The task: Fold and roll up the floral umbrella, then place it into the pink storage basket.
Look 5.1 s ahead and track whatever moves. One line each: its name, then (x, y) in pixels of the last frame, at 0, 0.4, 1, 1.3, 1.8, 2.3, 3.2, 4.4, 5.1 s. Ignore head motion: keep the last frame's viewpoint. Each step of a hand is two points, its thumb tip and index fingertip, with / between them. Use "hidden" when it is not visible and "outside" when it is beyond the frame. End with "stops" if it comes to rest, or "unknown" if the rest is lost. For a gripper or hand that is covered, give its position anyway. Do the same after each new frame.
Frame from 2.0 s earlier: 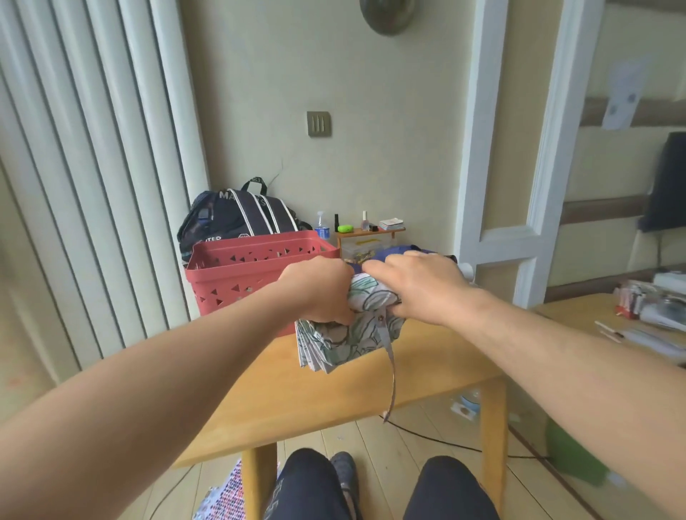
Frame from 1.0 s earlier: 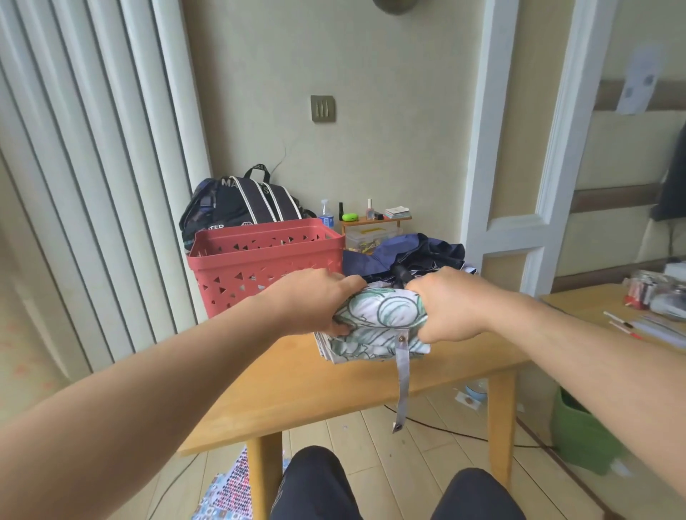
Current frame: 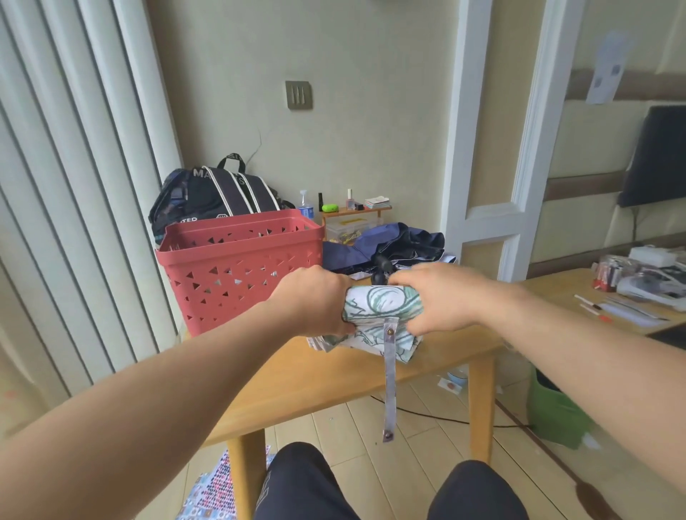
white and green floral umbrella: (381, 309) (376, 299) (376, 300) (380, 288) (381, 292) (382, 297) (383, 298) (383, 296) (382, 308)
left hand: (353, 322)/(341, 298) (358, 322)/(334, 303) (357, 323)/(363, 280) (375, 307)/(347, 276) (327, 301)/(330, 288) (361, 319)/(345, 304) (345, 301)/(338, 285) (332, 299)/(343, 288) (343, 317)/(346, 304)
right hand: (410, 327)/(395, 294) (391, 309)/(398, 271) (394, 299)/(404, 287) (396, 298)/(411, 289) (407, 317)/(419, 303) (405, 313)/(418, 282) (395, 323)/(413, 313) (396, 309)/(413, 299) (396, 320)/(390, 285)

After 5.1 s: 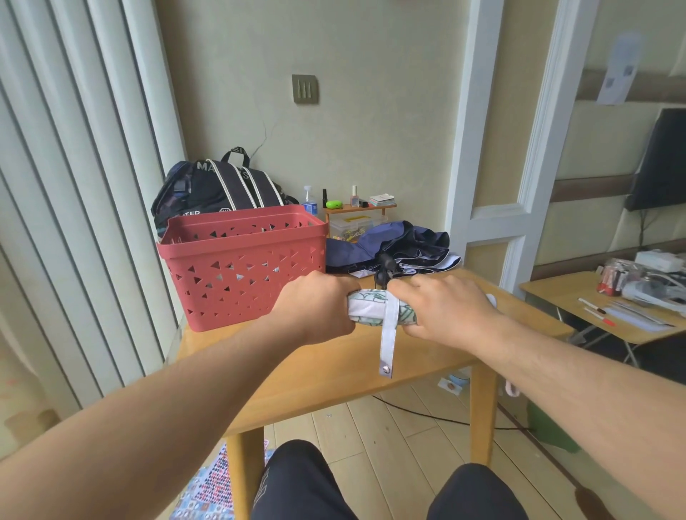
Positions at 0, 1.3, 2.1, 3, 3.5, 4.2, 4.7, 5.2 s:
white and green floral umbrella: (386, 308) (402, 292) (388, 308) (382, 330) (386, 329) (385, 334) (382, 333) (373, 328)
left hand: (347, 316)/(350, 303) (372, 312)/(377, 321) (378, 316)/(380, 318) (367, 320)/(373, 315) (367, 301)/(368, 297) (362, 312)/(369, 310) (350, 312)/(367, 310) (338, 278)/(342, 293)
right hand: (400, 320)/(395, 284) (398, 327)/(394, 303) (388, 332)/(380, 345) (381, 316)/(381, 324) (383, 317)/(381, 327) (380, 320)/(377, 340) (385, 321)/(376, 348) (373, 319)/(372, 328)

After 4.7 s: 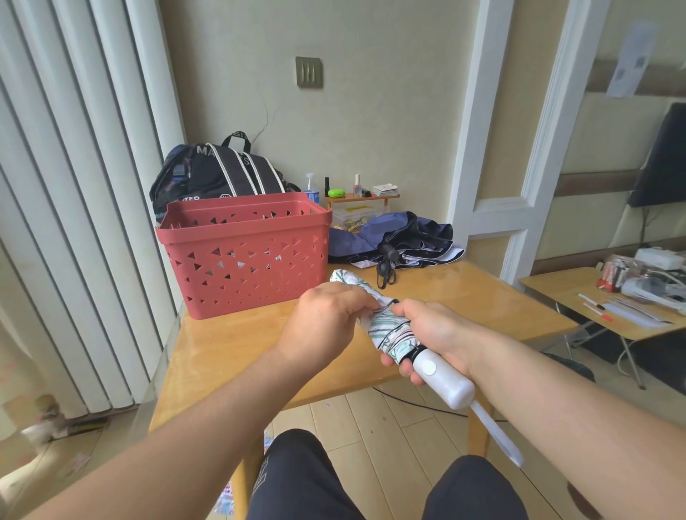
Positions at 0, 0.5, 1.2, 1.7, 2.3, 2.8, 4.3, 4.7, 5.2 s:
white and green floral umbrella: (388, 325) (379, 319) (358, 251) (397, 256) (393, 243) (389, 229) (394, 234) stops
left hand: (355, 302)/(373, 301) (344, 268)/(347, 283) (369, 189)/(364, 199) (411, 213)/(407, 215) (389, 231)/(378, 246) (390, 232)/(375, 229) (387, 236)/(386, 248) (395, 241)/(393, 250) (396, 235)/(390, 244)
right hand: (391, 312)/(381, 340) (379, 310)/(377, 319) (348, 280)/(353, 291) (382, 268)/(383, 273) (384, 264)/(381, 249) (396, 240)/(388, 235) (400, 248)/(388, 248) (402, 243)/(387, 253) (411, 235)/(390, 250)

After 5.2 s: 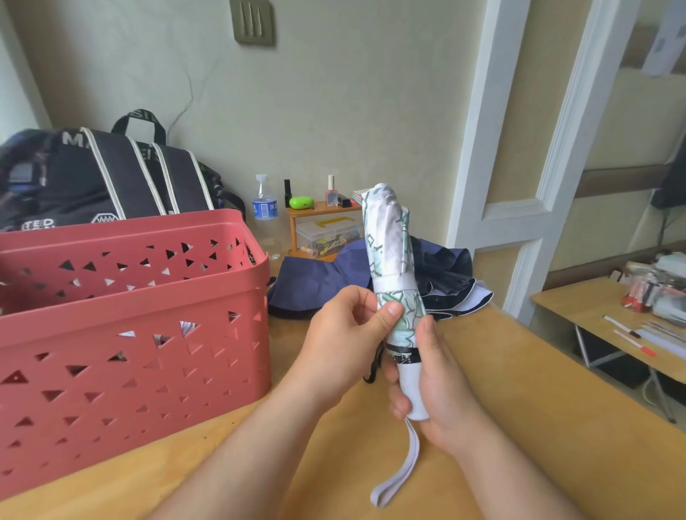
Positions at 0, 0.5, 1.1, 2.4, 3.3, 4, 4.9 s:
white and green floral umbrella: (397, 292) (407, 287) (403, 291) (401, 291) (411, 294) (412, 298) (408, 292)
left hand: (395, 301)/(382, 316) (397, 314)/(386, 311) (390, 313)/(384, 307) (383, 300)/(380, 320) (385, 310)/(393, 309) (418, 322)/(409, 335) (395, 325)/(382, 305)
right hand: (425, 307)/(384, 325) (415, 311)/(396, 299) (412, 317)/(401, 300) (413, 317)/(381, 314) (414, 311)/(385, 325) (432, 313)/(383, 343) (425, 314)/(381, 312)

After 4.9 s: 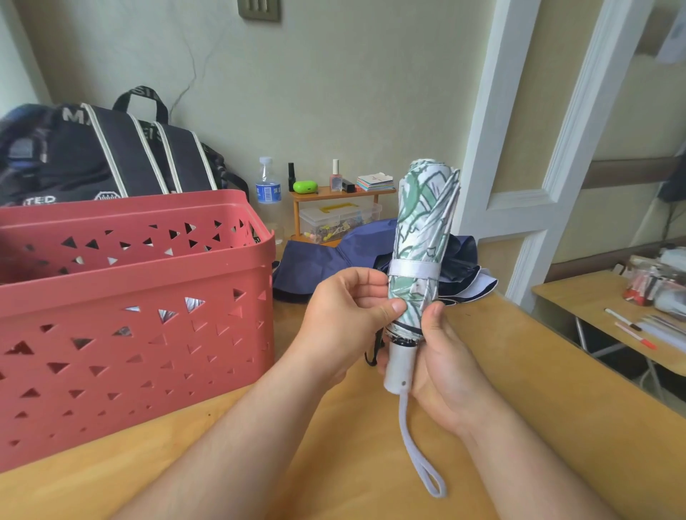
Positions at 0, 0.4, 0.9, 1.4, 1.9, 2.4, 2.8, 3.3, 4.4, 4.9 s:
white and green floral umbrella: (415, 274) (424, 275) (427, 282) (432, 281) (418, 280) (401, 296) (382, 305) (414, 359) (363, 265) (74, 153)
left hand: (401, 307)/(388, 287) (408, 284)/(403, 300) (416, 297)/(413, 315) (414, 288)/(409, 292) (408, 283)/(401, 281) (378, 241)/(365, 234) (346, 196)/(338, 221) (348, 246)/(371, 265) (293, 108)/(267, 98) outside/(2, 156)
right hand: (432, 296)/(386, 294) (440, 287)/(402, 280) (446, 294)/(388, 318) (440, 290)/(392, 317) (440, 288)/(388, 319) (409, 305)/(379, 349) (409, 309)/(375, 348) (404, 395)/(408, 374) (435, 340)/(415, 372) (135, 158)/(132, 120)

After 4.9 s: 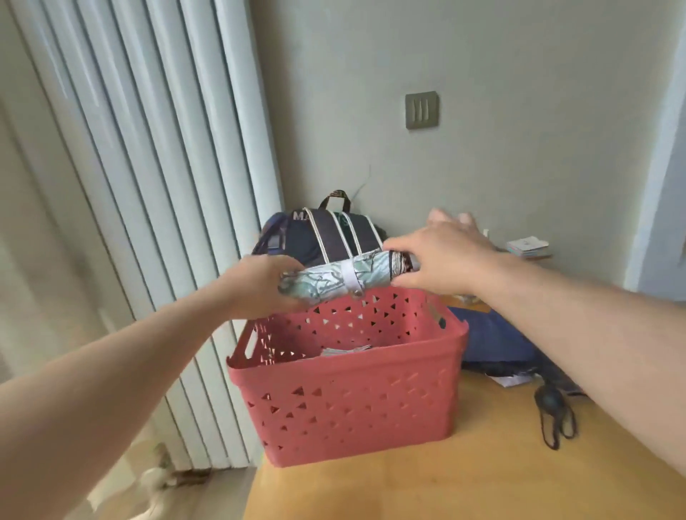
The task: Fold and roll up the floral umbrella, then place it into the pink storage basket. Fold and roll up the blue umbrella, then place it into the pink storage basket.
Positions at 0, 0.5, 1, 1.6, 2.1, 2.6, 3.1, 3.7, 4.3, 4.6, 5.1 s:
white and green floral umbrella: (352, 276) (341, 359) (343, 368) hidden hidden hidden hidden hidden hidden hidden hidden
blue umbrella: (504, 341) (504, 341) (504, 341) (504, 341) (557, 331) (551, 321) (659, 330) outside outside outside outside
left hand: (311, 306)/(305, 271) (303, 385)/(303, 359) (309, 342)/(316, 339) (573, 366)/(586, 353) (528, 404)/(523, 381) (515, 402)/(516, 393) (543, 375)/(529, 387) (621, 399)/(618, 430) (555, 503)/(579, 496) (636, 261)/(637, 262) (681, 327)/(666, 327)
right hand: (385, 278)/(377, 249) (379, 359)/(369, 337) (369, 328)/(364, 325) (635, 349)/(632, 349) (544, 366)/(561, 372) (561, 338)/(572, 342) outside outside outside outside outside

